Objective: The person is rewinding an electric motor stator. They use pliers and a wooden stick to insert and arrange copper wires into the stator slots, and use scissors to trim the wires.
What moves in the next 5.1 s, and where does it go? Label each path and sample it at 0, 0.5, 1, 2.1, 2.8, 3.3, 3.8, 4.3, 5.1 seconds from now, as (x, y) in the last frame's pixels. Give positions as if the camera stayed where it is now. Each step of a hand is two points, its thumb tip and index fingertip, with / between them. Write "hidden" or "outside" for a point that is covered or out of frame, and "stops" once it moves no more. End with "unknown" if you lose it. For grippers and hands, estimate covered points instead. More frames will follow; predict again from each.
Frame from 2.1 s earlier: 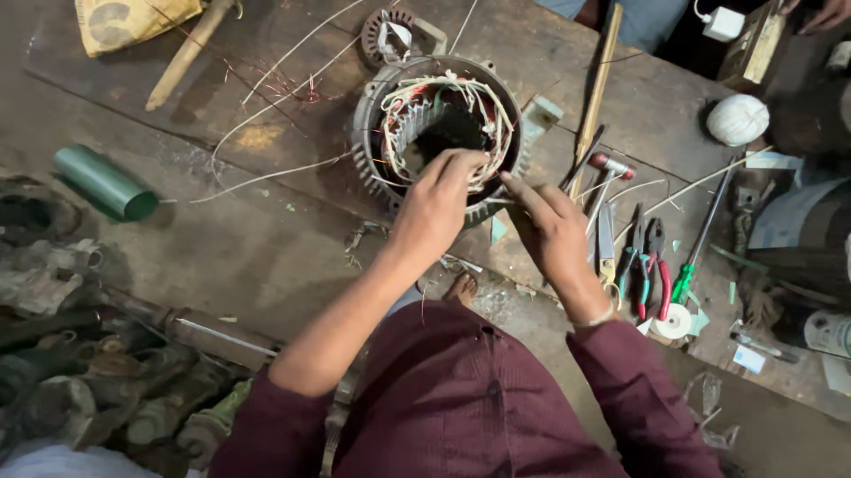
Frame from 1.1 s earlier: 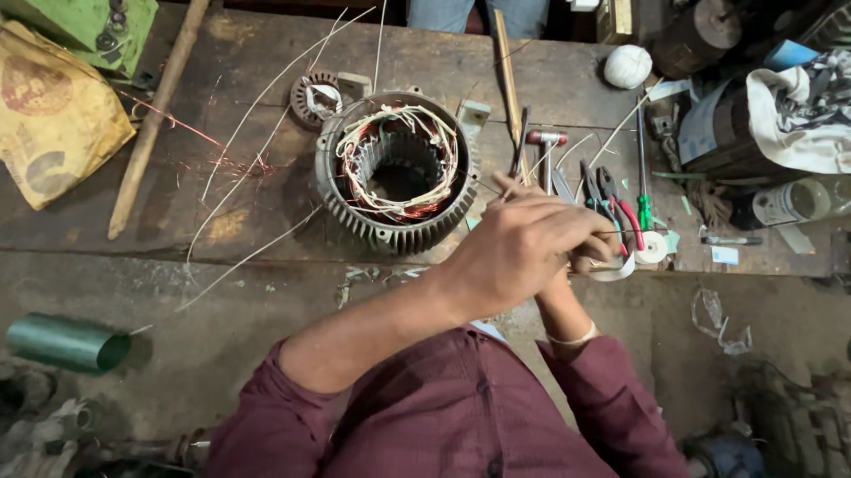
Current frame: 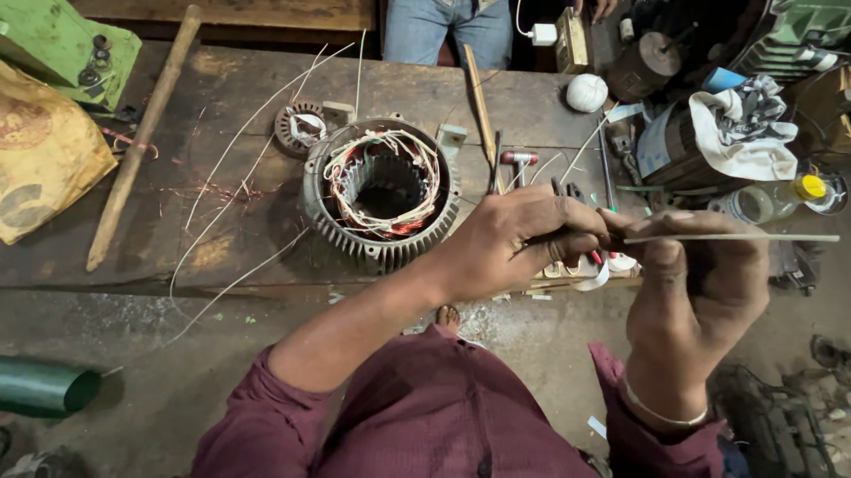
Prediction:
brass-handled scissors: hidden hidden hidden hidden (520, 229) (556, 299) (528, 244) (522, 245) (529, 217)
short white insulation sleeve: (731, 238) (696, 243) (527, 224) hidden (301, 245) (301, 245) (301, 245) (301, 245) hidden
long white insulation sleeve: (582, 149) (582, 149) (582, 149) (582, 149) (582, 149) (582, 149) (566, 163) (571, 175) (580, 185)
copper lead wire: (598, 239) (573, 237) hidden hidden hidden hidden hidden hidden hidden
left hand: (588, 259)/(603, 237) (585, 262)/(603, 236) (533, 244)/(528, 192) (476, 316)/(492, 295) (517, 258)/(532, 239) (514, 229)/(512, 230) (484, 232)/(488, 226) (476, 229)/(487, 222) (448, 277)/(440, 263)
right hand: (662, 237)/(673, 228) (632, 235)/(652, 226) (521, 233)/(524, 218) (456, 214)/(460, 189) (542, 280)/(542, 265) (562, 336)/(556, 344) (535, 261)/(532, 284) (530, 262)/(527, 282) (513, 301)/(514, 293)

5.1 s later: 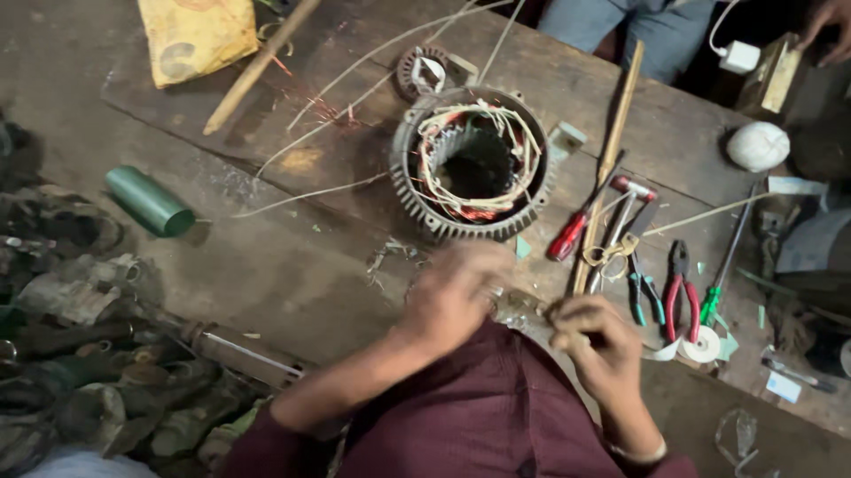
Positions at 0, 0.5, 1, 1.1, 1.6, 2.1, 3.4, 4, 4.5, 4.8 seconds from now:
short thick white insulation sleeve: hidden (640, 373) outside outside (842, 380) (524, 264) (418, 191) (406, 203) (411, 213) (414, 220)
copper lead wire: hidden (549, 245) (587, 298) (587, 301) (577, 301) (555, 291) hidden hidden hidden hidden
left hand: (498, 278)/(495, 261) (475, 252)/(483, 256) (508, 283)/(500, 274) (510, 285)/(498, 277) (509, 292)/(504, 281) (448, 314)/(507, 210) (438, 201)/(433, 187) (421, 210)/(398, 185) (446, 239)/(454, 224) (402, 192)/(401, 181)
right hand: (553, 332)/(558, 325) (571, 330)/(591, 324) (817, 357)/(824, 348) (806, 366)/(807, 360) (755, 364)/(795, 349) (490, 267)/(497, 240) (588, 285)/(606, 267) (554, 302)/(587, 266) (583, 340)/(587, 313) (583, 325)/(592, 302)

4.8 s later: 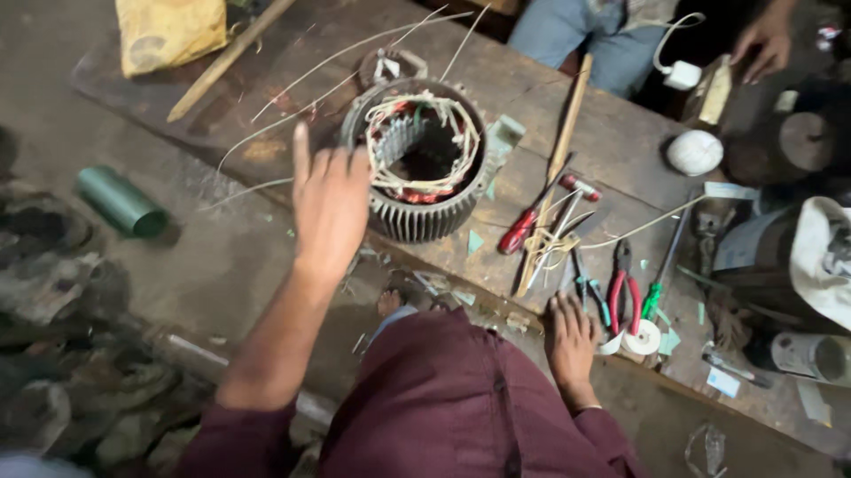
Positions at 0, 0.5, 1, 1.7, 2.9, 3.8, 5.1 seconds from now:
thin metal scraping blade: hidden (588, 318) (414, 270) (397, 260) hidden hidden hidden
left hand: (361, 173)/(360, 163) (369, 216)/(364, 211) (346, 283)/(354, 268) (347, 288)/(350, 280) (361, 290)/(359, 289) (343, 295)/(354, 271) (356, 287)/(359, 284)
right hand: (548, 325)/(555, 301) (600, 328)/(604, 323) (458, 304)/(446, 242) (399, 262)/(394, 242) (414, 263)/(411, 257) (399, 265)/(402, 259) (406, 272)/(405, 262)

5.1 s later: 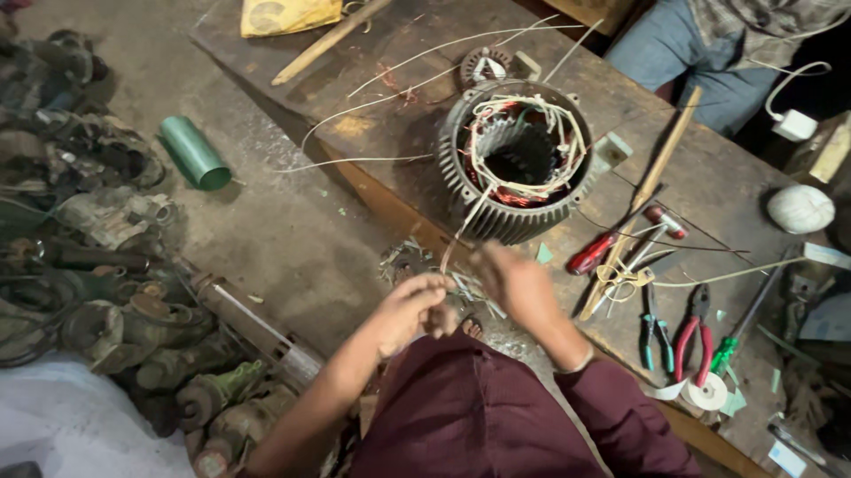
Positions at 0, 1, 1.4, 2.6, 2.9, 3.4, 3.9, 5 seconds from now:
copper lead wire: (447, 256) (428, 240) (427, 244) (429, 242) (440, 244) (429, 232) (440, 240) (430, 229)
left hand: (429, 276)/(432, 274) (386, 259)/(401, 252) (390, 259)/(397, 254) (383, 267)/(399, 252) (402, 258)/(407, 248) (383, 249)/(404, 237) (403, 262)/(401, 257) (383, 253)/(400, 239)
right hand: (481, 272)/(482, 262) (448, 281)/(447, 267) (450, 282)/(445, 265) (450, 282)/(450, 270) (449, 270)/(459, 265) (437, 264)/(445, 258) (425, 273)/(434, 253) (442, 277)/(447, 262)

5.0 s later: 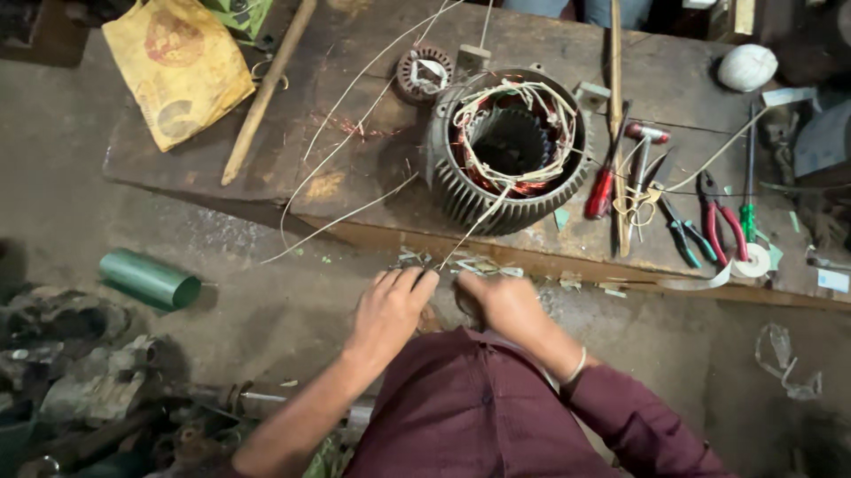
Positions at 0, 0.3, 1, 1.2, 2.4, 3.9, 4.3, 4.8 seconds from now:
left hand: (421, 296)/(431, 276) (443, 288)/(452, 283) (417, 286)/(427, 265) (421, 287)/(426, 271) (421, 290)/(432, 275) (434, 283)/(431, 280) (407, 288)/(427, 274) (413, 290)/(429, 272)
right hand: (475, 284)/(473, 269) (476, 282)/(477, 271) (479, 275)/(481, 259) (472, 274)/(476, 269) (469, 268)/(476, 259) (460, 287)/(465, 276) (470, 267)/(473, 263) (465, 267)/(466, 256)

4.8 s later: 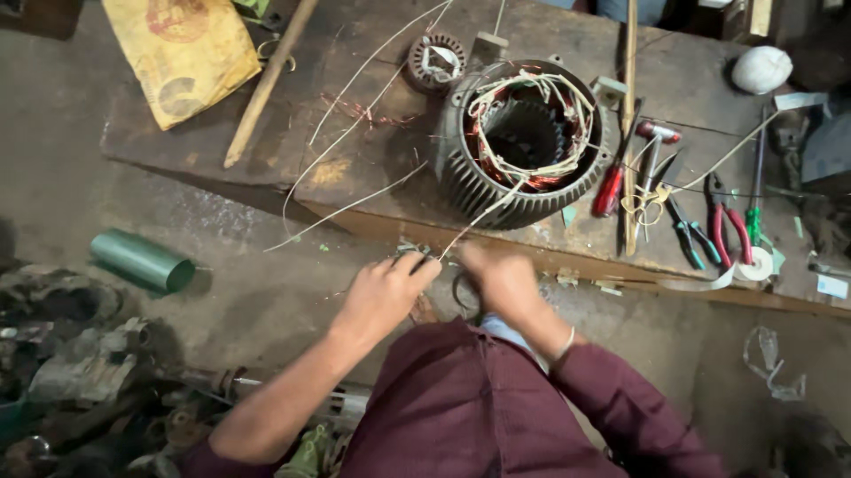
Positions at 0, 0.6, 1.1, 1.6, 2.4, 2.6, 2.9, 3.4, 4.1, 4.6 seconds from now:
finned motor stator with copper windings: (524, 142) (524, 142) (524, 142) (524, 142) (507, 140) (528, 130) stops
thin metal scraping blade: hidden hidden hidden (660, 124) (639, 174) (638, 202) (614, 223) (517, 255) hidden hidden
copper lead wire: (452, 244) (451, 237) (445, 234) (410, 108) stops
copper lead wire: hidden hidden hidden hidden hidden (426, 239) (461, 235) (525, 229) (516, 238) (507, 322)
left hand: (417, 280)/(434, 263) (407, 268)/(424, 251) (406, 273)/(419, 247) (478, 254)/(445, 221) (420, 173)/(406, 158) (450, 179)/(427, 176) (593, 219)/(613, 182) (511, 284)/(515, 277) (499, 285)/(506, 272) (495, 272)/(496, 263)
right hand: (469, 259)/(471, 248) (465, 258)/(473, 253) (465, 280)/(458, 265) (647, 133)/(641, 116) (634, 188)/(620, 173) (638, 212)/(629, 203) (617, 247)/(617, 237) (548, 269)/(552, 259) (536, 242)/(540, 237) (542, 243)/(542, 233)

